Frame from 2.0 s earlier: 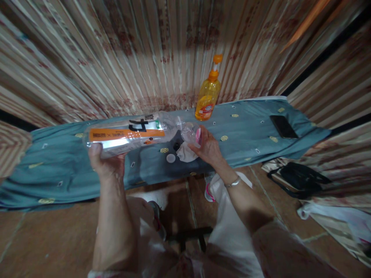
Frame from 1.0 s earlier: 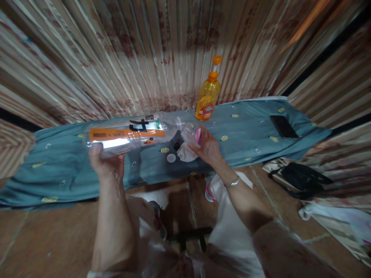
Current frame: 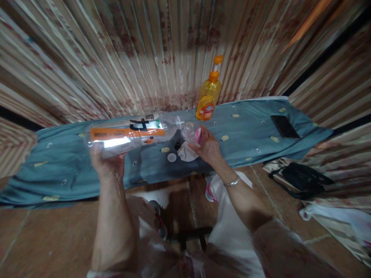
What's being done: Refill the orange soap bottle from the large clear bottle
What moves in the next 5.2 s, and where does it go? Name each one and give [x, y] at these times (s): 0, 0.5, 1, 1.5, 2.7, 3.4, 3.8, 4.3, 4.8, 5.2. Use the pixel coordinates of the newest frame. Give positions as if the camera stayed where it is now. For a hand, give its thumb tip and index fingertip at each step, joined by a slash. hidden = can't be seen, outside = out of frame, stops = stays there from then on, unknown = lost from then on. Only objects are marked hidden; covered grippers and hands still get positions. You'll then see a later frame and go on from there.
left hand: [100, 143]/[111, 129] [101, 143]/[114, 131] [102, 143]/[112, 129] [104, 141]/[113, 128] [103, 143]/[113, 129] [101, 145]/[110, 131] [102, 145]/[111, 134] [101, 146]/[109, 139] [98, 147]/[105, 136] [97, 148]/[105, 138]

